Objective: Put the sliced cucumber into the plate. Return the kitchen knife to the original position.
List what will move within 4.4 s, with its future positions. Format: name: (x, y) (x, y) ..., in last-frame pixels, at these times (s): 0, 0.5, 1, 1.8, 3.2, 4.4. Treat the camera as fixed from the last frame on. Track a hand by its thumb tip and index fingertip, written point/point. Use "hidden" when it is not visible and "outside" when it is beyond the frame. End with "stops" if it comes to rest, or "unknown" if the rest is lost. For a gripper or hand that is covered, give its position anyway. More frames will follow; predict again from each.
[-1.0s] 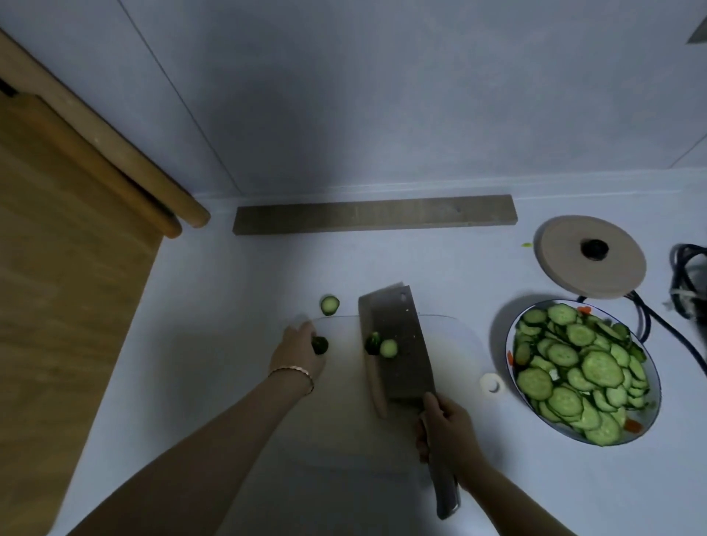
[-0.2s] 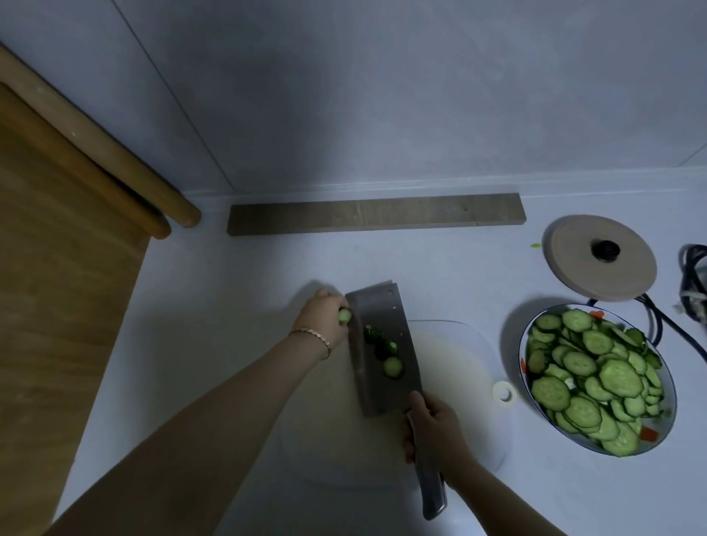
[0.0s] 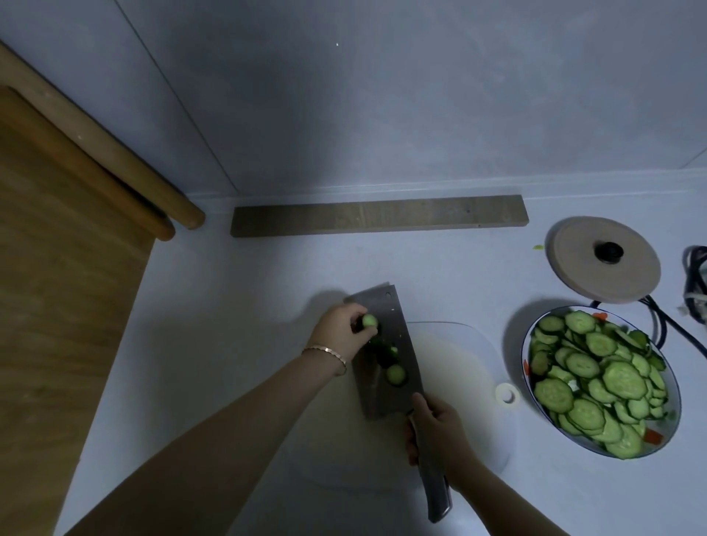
steel cleaver: (393, 376) (413, 388) (308, 535) outside (302, 502) (467, 150)
cucumber end piece: (369, 322) (312, 398) (218, 526) hidden hidden hidden
dark cucumber end piece: (376, 341) (382, 351) (256, 512) hidden hidden hidden
pair of cucumber end scraps: (392, 365) (411, 372) (301, 517) hidden hidden hidden
left hand: (371, 328)/(366, 315) (359, 322)/(349, 292) (194, 504)/(187, 470) outside (198, 485)/(203, 485) (378, 188)/(377, 198)
right hand: (413, 397)/(408, 420) (440, 406)/(433, 433) outside outside outside/(377, 533) (461, 100)/(455, 104)

